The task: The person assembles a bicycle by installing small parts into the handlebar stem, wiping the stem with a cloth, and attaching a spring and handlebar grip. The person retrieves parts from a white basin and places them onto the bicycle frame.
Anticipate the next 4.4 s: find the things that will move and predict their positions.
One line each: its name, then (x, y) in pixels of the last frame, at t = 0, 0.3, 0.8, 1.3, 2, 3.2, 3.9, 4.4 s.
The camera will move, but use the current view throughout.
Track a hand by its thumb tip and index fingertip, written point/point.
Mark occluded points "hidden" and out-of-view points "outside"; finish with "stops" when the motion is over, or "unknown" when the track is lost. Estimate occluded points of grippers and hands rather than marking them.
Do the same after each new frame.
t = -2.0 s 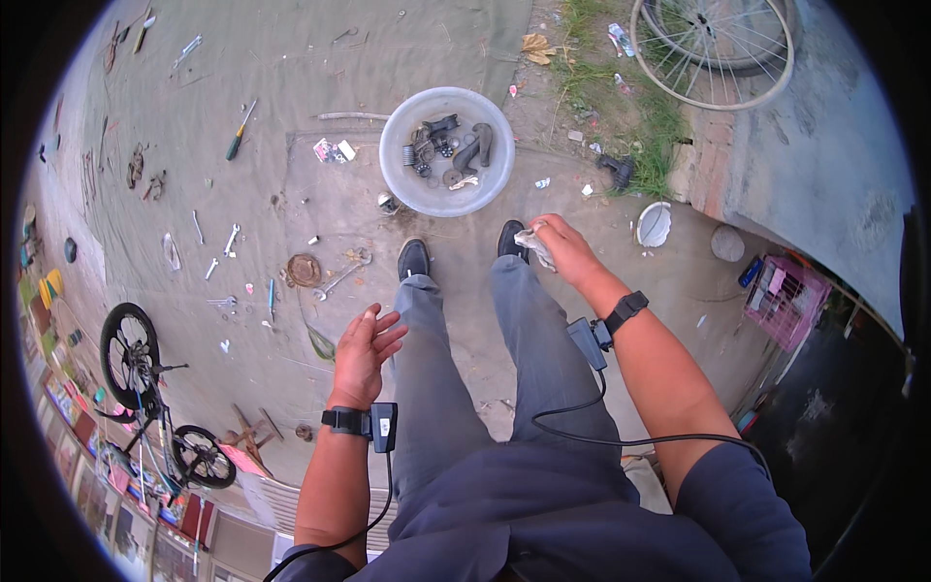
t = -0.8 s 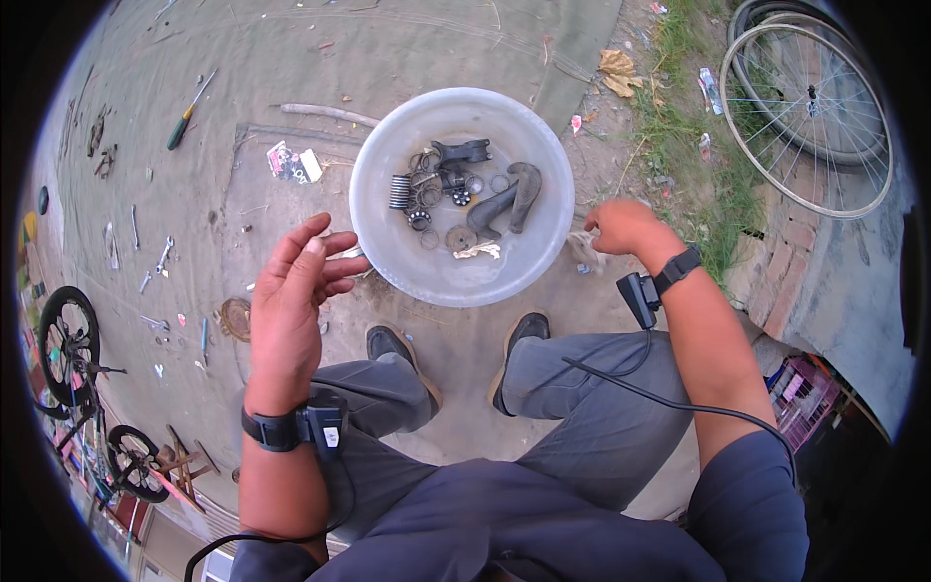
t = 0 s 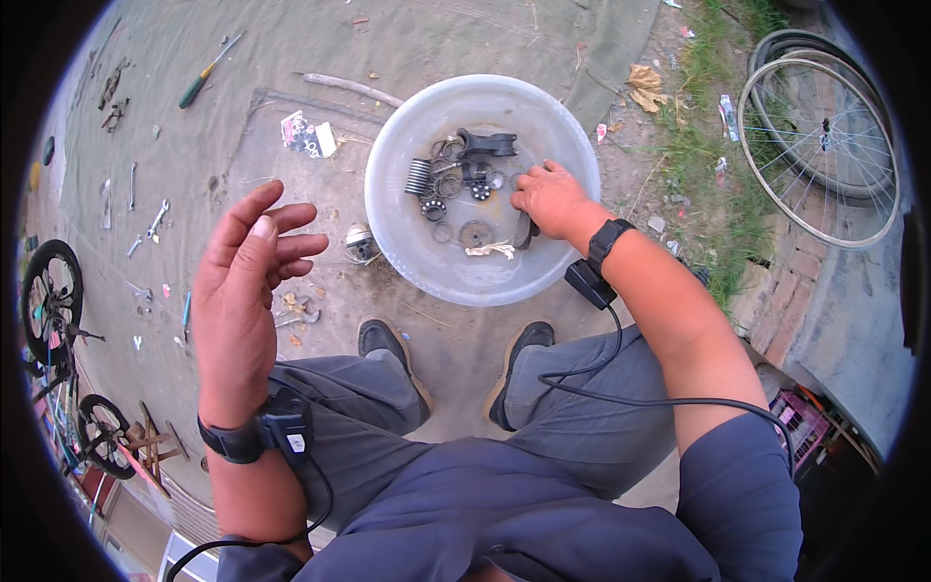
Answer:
pair of black handlebar grips: (525, 224) (526, 226) (560, 108) (493, 244) (490, 231) (490, 231) (490, 231) hidden
thin metal headset ring: (496, 180) (496, 180) (496, 180) (496, 180) hidden (499, 189) (463, 161) hidden
left hand: (260, 219)/(281, 187) (260, 214)/(282, 183) (261, 200)/(283, 168) (258, 201)/(281, 169) (251, 207)/(271, 174) (256, 209)/(271, 176) (303, 229)/(306, 195) (240, 409)/(251, 372)
right hand: (540, 213)/(524, 206) (550, 218)/(533, 207) (557, 154)/(556, 108) (523, 241)/(502, 228) (497, 209)/(497, 207) (512, 199)/(514, 187) (485, 170)/(479, 167) (252, 373)/(262, 338)

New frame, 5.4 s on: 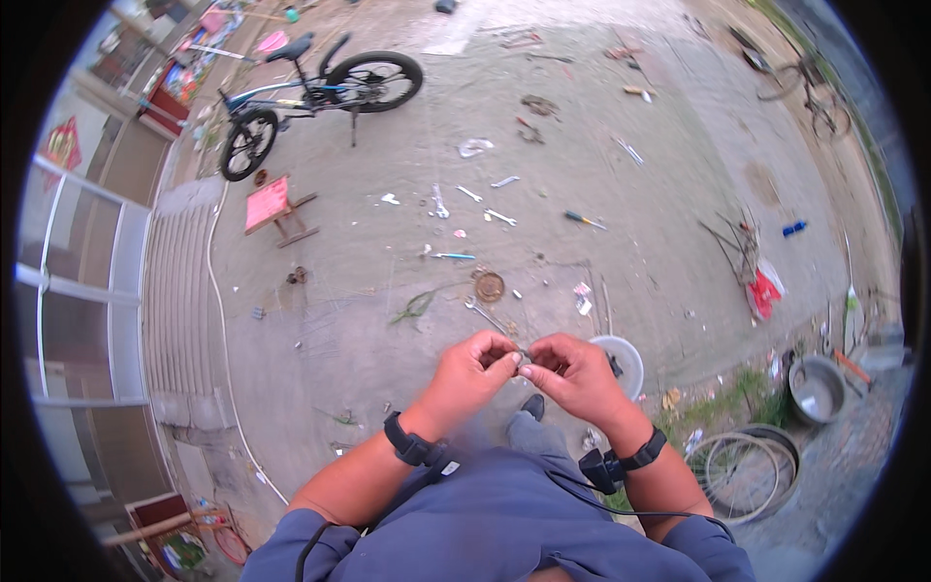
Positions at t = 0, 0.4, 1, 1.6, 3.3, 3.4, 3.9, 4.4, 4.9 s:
thin metal headset ring: (522, 358) (344, 273) (250, 167) (230, 88) (225, 98) stops
left hand: (515, 357)/(512, 352) (340, 275)/(343, 272) (249, 173)/(250, 173) (216, 117)/(217, 119) (224, 100)/(222, 104) stops
right hand: (527, 368)/(534, 354) (345, 272)/(348, 266) (251, 161)/(250, 158) (231, 84)/(233, 83) (226, 96)/(226, 96) stops

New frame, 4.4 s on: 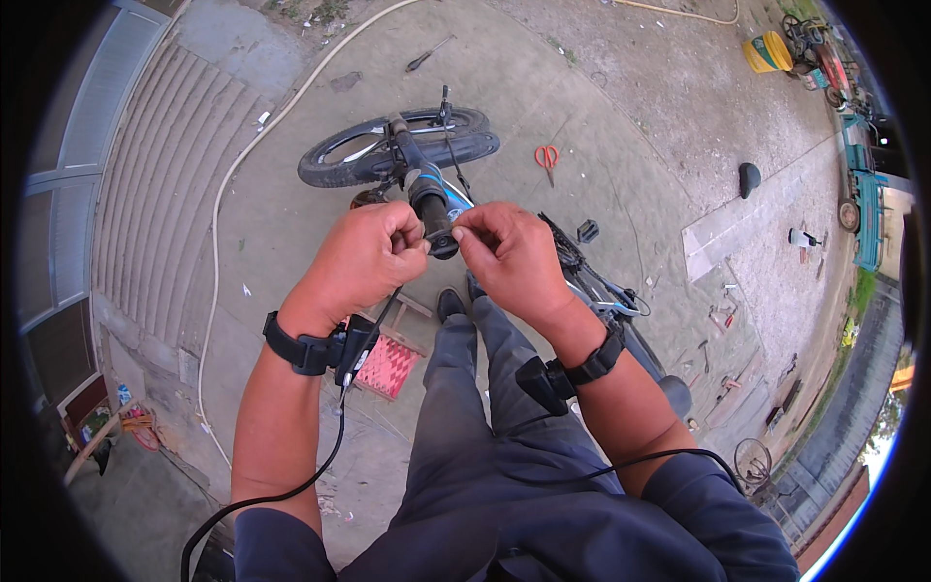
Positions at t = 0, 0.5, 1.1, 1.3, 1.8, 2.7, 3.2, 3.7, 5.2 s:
thin metal headset ring: (439, 237) (440, 244) (441, 250) (439, 253) (433, 242) (431, 205) (433, 209) (434, 211) (435, 220)
left hand: (422, 251)/(407, 246) (422, 256)/(410, 254) (422, 265)/(415, 263) (418, 269)/(408, 264) (411, 261)/(403, 250) (420, 221)/(405, 218) (418, 227)/(409, 223) (420, 230)/(410, 226) (422, 234)/(419, 228)
right hand: (462, 235)/(462, 225) (461, 245)/(457, 230) (457, 259)/(455, 239) (457, 263)/(456, 238) (452, 257)/(451, 222) (452, 205)/(449, 195) (455, 209)/(451, 199) (458, 211)/(450, 201) (453, 223)/(448, 219)

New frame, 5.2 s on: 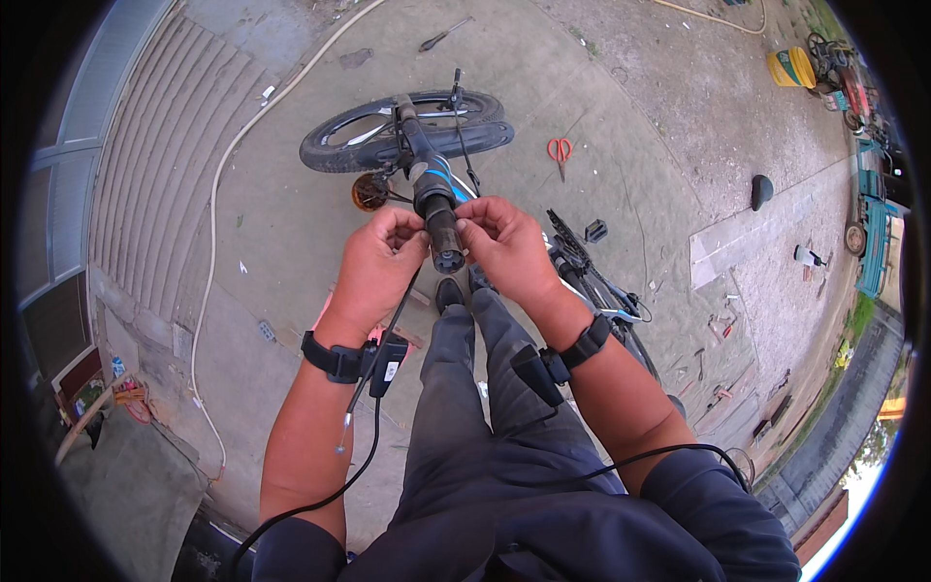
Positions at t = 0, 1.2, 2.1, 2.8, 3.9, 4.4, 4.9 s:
thin metal headset ring: (441, 220) (435, 201) (437, 200) (436, 199) (438, 200) stops
left hand: (426, 234)/(423, 227) (421, 209)/(414, 209) (420, 208)/(413, 206) (417, 207)/(407, 196) (425, 219)/(410, 199) (432, 215)/(412, 195) (446, 222)/(415, 196)
right hand: (459, 223)/(455, 218) (449, 201)/(462, 201) (453, 203)/(463, 204) (452, 202)/(460, 193) (459, 214)/(462, 195) (453, 218)/(462, 195) (451, 223)/(462, 195)

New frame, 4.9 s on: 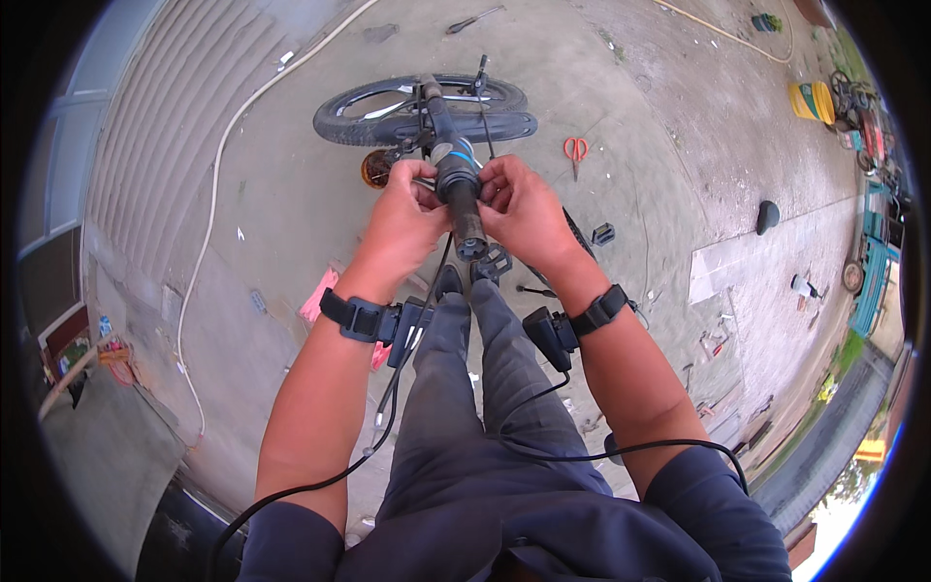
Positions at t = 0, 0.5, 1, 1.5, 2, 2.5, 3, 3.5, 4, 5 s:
left hand: (465, 207)/(434, 177) (464, 211)/(443, 176) (468, 210)/(447, 177) (470, 205)/(447, 177) (456, 207)/(443, 179) (450, 203)/(443, 181) (442, 196)/(439, 181) (443, 188)/(440, 179) (384, 234)/(379, 223) (422, 469)/(417, 463)
right hand: (469, 209)/(484, 182) (474, 208)/(492, 176) (483, 203)/(498, 173) (489, 203)/(497, 174) (489, 195)/(490, 173) (487, 190)/(486, 172) (477, 181)/(479, 168) (477, 176)/(474, 167) (544, 206)/(538, 201) (516, 368)/(520, 347)

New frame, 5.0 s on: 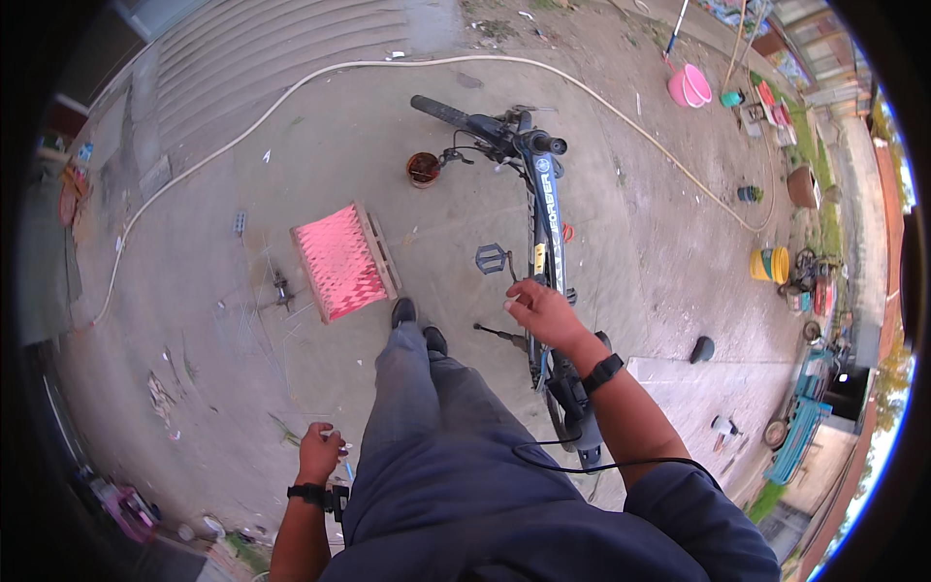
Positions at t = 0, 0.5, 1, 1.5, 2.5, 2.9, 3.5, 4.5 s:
left hand: (336, 433)/(331, 428) (354, 494)/(352, 491) (344, 515)/(343, 511) (317, 472)/(314, 468) (335, 388)/(331, 387) (351, 371)/(347, 370) (354, 407)/(350, 404) (393, 536)/(395, 532)
right hand: (509, 305)/(513, 296) (443, 368)/(449, 358) (371, 419)/(376, 404) (451, 357)/(461, 347) (546, 154)/(541, 147) (546, 155)/(541, 149) (583, 168)/(580, 177) (334, 353)/(345, 346)

